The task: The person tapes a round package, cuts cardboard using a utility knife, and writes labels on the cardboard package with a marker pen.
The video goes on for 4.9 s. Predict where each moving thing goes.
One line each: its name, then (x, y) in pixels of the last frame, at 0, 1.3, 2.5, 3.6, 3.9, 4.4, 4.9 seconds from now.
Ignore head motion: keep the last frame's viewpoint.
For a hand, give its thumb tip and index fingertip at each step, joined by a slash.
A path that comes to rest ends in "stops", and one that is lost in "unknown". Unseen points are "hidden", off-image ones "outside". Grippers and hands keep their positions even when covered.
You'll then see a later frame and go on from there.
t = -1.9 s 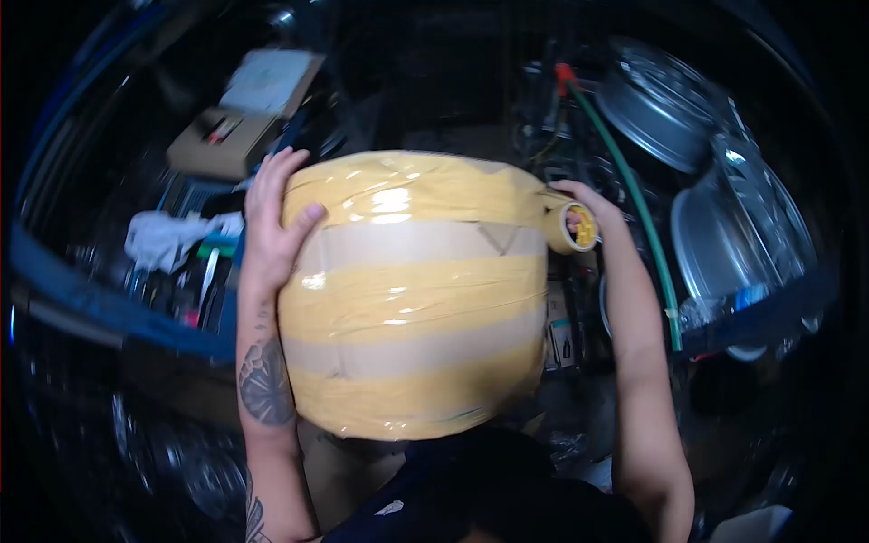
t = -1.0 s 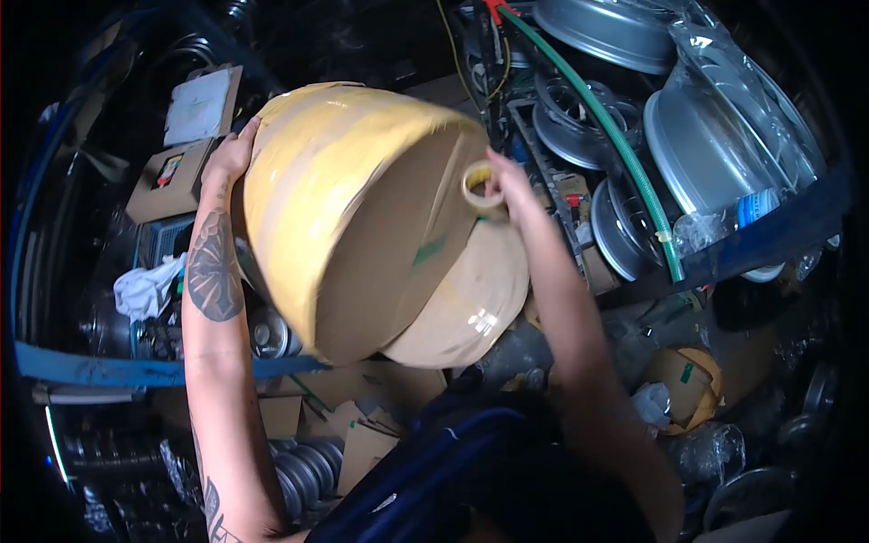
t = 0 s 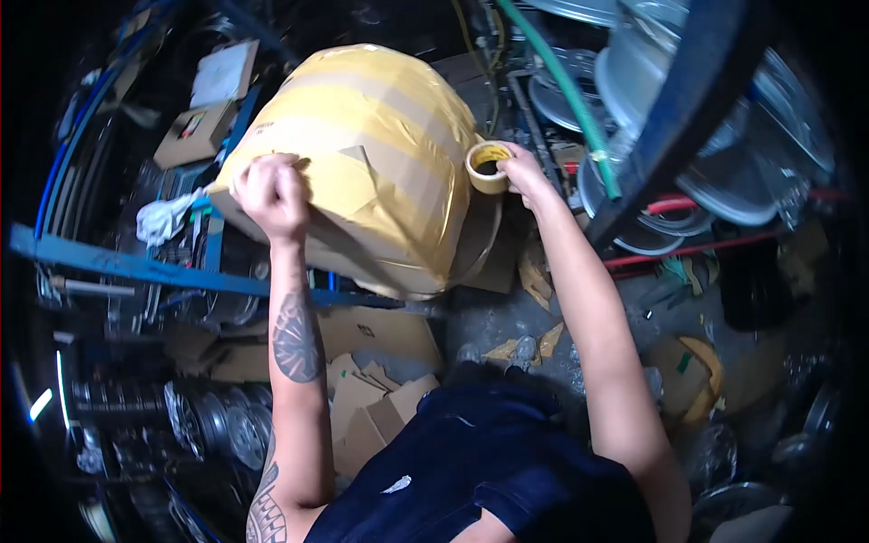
round cardboard package wrapped in yellow tape: (356, 170) (368, 203) stops
roll of yellow packing tape: (489, 166) (416, 305) (415, 317) (425, 323) (414, 314) hidden hidden
left hand: (290, 168)/(292, 158) (424, 334)/(420, 300) (433, 338)/(429, 308) (429, 348)/(430, 313) (415, 343)/(422, 318) (412, 323)/(423, 310) (410, 317)/(421, 295)
right hand: (500, 168)/(492, 155) (441, 313)/(476, 281) (535, 394)/(535, 392) (489, 213)/(484, 196) (320, 236)/(305, 227) (191, 229)/(184, 230) (184, 227)/(187, 215)

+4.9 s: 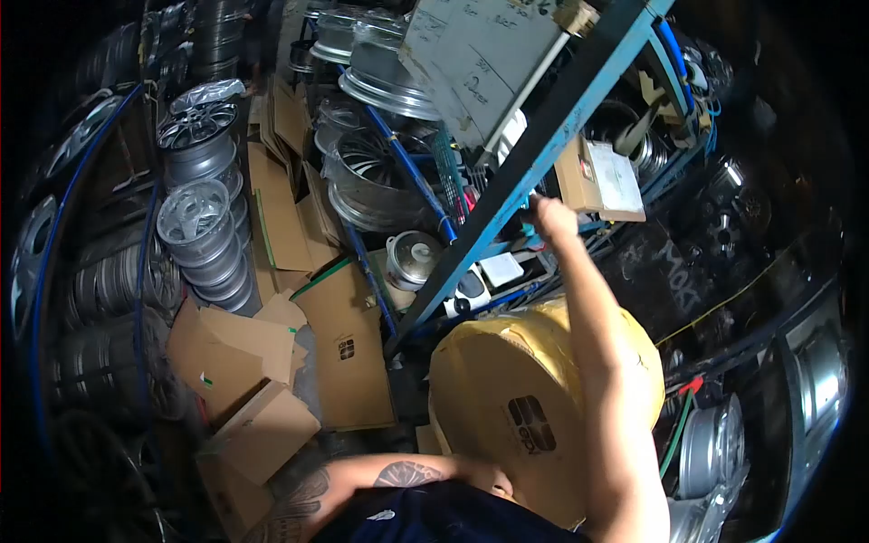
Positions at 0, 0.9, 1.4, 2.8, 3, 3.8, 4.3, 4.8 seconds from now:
roll of yellow packing tape: hidden (482, 511) (494, 506) (417, 253) (422, 243) stops
dark utility knife with red end: hidden outside outside (453, 455) (535, 385) hidden hidden (523, 216)
left hand: (501, 499)/(513, 494) (495, 521)/(500, 508) (515, 519)/(510, 511) (437, 212)/(436, 225) (437, 213)/(435, 224) (299, 467)/(298, 469) (308, 423)/(316, 427) (352, 422)/(355, 426)
right hand: (528, 210)/(538, 212) outside/(484, 536) outside (450, 469)/(455, 455) (527, 414)/(536, 385) (506, 217)/(508, 193) (486, 195)/(491, 187) (568, 177)/(570, 171)

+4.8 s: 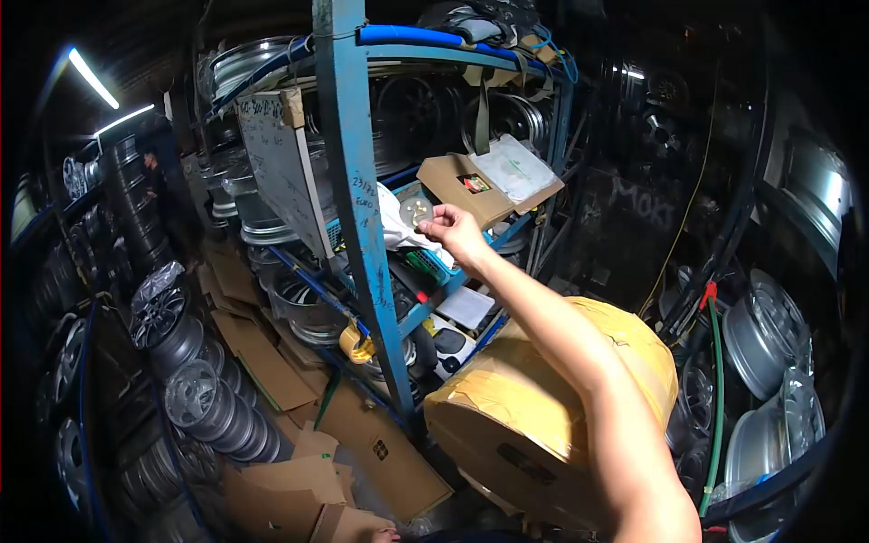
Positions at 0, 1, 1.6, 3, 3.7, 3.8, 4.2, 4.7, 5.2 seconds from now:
round cardboard package wrapped in yellow tape: (546, 410) (546, 410) (546, 410) (546, 410) (557, 411) (563, 411) (585, 423) (511, 391) (495, 409)
small round wheel center cap: (415, 213) (525, 247) (539, 317) (446, 284) (387, 291) stops
left hand: (396, 513)/(401, 515) (400, 518)/(407, 519) (401, 520)/(409, 520) (457, 290)/(460, 296) (543, 442)/(546, 425) (558, 444)/(556, 426) (562, 369)/(576, 333) (456, 306)/(450, 320) (416, 329)/(419, 344)
right hand: (419, 223)/(422, 216) (542, 269)/(544, 243) (571, 320)/(569, 321) (561, 320)/(556, 291) (635, 307)/(631, 328) (647, 316)/(645, 335) (693, 395)/(682, 410) (619, 462)/(607, 457) (575, 439)/(558, 439)

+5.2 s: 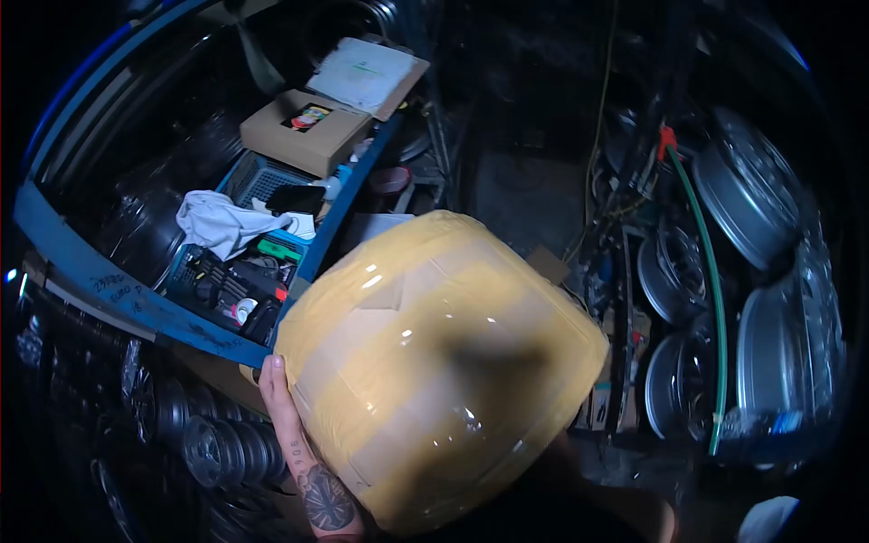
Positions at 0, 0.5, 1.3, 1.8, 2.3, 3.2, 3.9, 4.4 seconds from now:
round cardboard package wrapped in yellow tape: (434, 367) (458, 335) (508, 359) (487, 344) (502, 339) (472, 361) (475, 335) (487, 336)
left hand: (272, 355)/(289, 364) (345, 332)/(353, 335) (440, 423)/(443, 423) (384, 443)/(375, 435) (501, 336)/(481, 292) (404, 323)/(385, 290) (365, 299)/(358, 299) (367, 324)/(364, 304)
right hand: (551, 352)/(533, 354) (689, 258)/(676, 258) (557, 223)/(569, 233) (467, 295)/(462, 260) (614, 306)/(621, 283) (488, 500)/(510, 471) (564, 257)/(584, 234) (583, 260)/(596, 246)

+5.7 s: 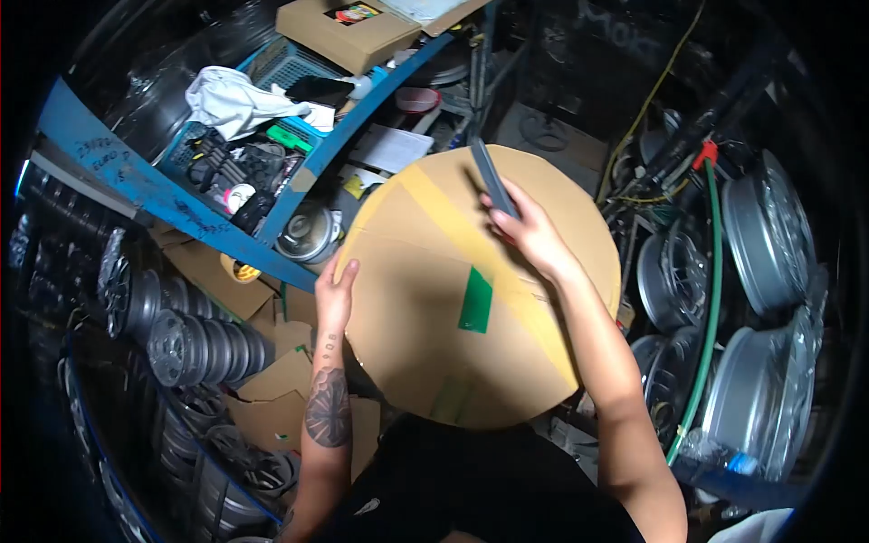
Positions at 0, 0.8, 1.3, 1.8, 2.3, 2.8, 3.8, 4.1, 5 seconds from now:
round cardboard package wrapped in yellow tape: (478, 288) (491, 281) (491, 281) (490, 282) (489, 284) (500, 276) stops
dark utility knife with red end: (493, 183) (500, 339) (493, 307) (492, 319) (496, 326) (617, 321) (461, 265) (285, 161) (240, 166)
left hand: (355, 261)/(347, 249) (399, 352)/(364, 322) (403, 358)/(380, 317) (398, 357)/(376, 319) (390, 339)/(372, 296) (478, 351)/(486, 318) (504, 378)/(502, 344) (443, 383)/(453, 357) (396, 348)/(409, 342)
right hand: (496, 217)/(490, 177) (500, 360)/(510, 356) (509, 329)/(501, 300) (516, 340)/(505, 307) (527, 353)/(501, 317) (609, 327)/(628, 310) (463, 285)/(483, 223) (298, 168)/(320, 115) (279, 147)/(271, 141)

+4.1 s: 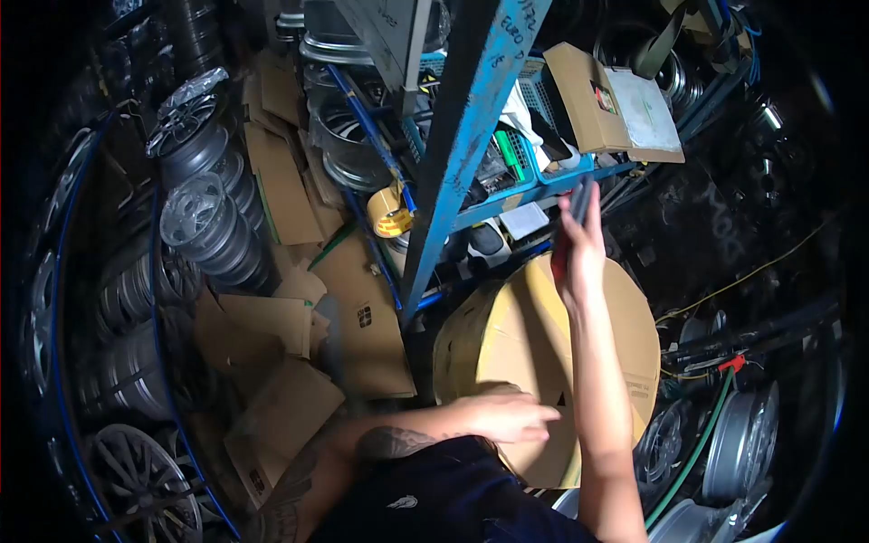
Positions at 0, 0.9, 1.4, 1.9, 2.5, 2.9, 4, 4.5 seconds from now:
dark utility knife with red end: (578, 206) (481, 144) (479, 153) (477, 162) (477, 162) hidden hidden hidden
slim case of spare knife blades: hidden hidden (466, 134) (571, 265) (551, 326) (579, 325) hidden hidden
left hand: (542, 436)/(550, 419) (506, 390)/(518, 390) (501, 395)/(511, 387) (505, 383)/(513, 386) (544, 334)/(544, 324) (556, 361)/(555, 347) outside outside
right hand: (566, 212)/(593, 185) (514, 160)/(505, 145) (488, 115)/(491, 114) (588, 235)/(576, 243) (571, 323)/(562, 314) (570, 351)/(565, 354) outside unknown

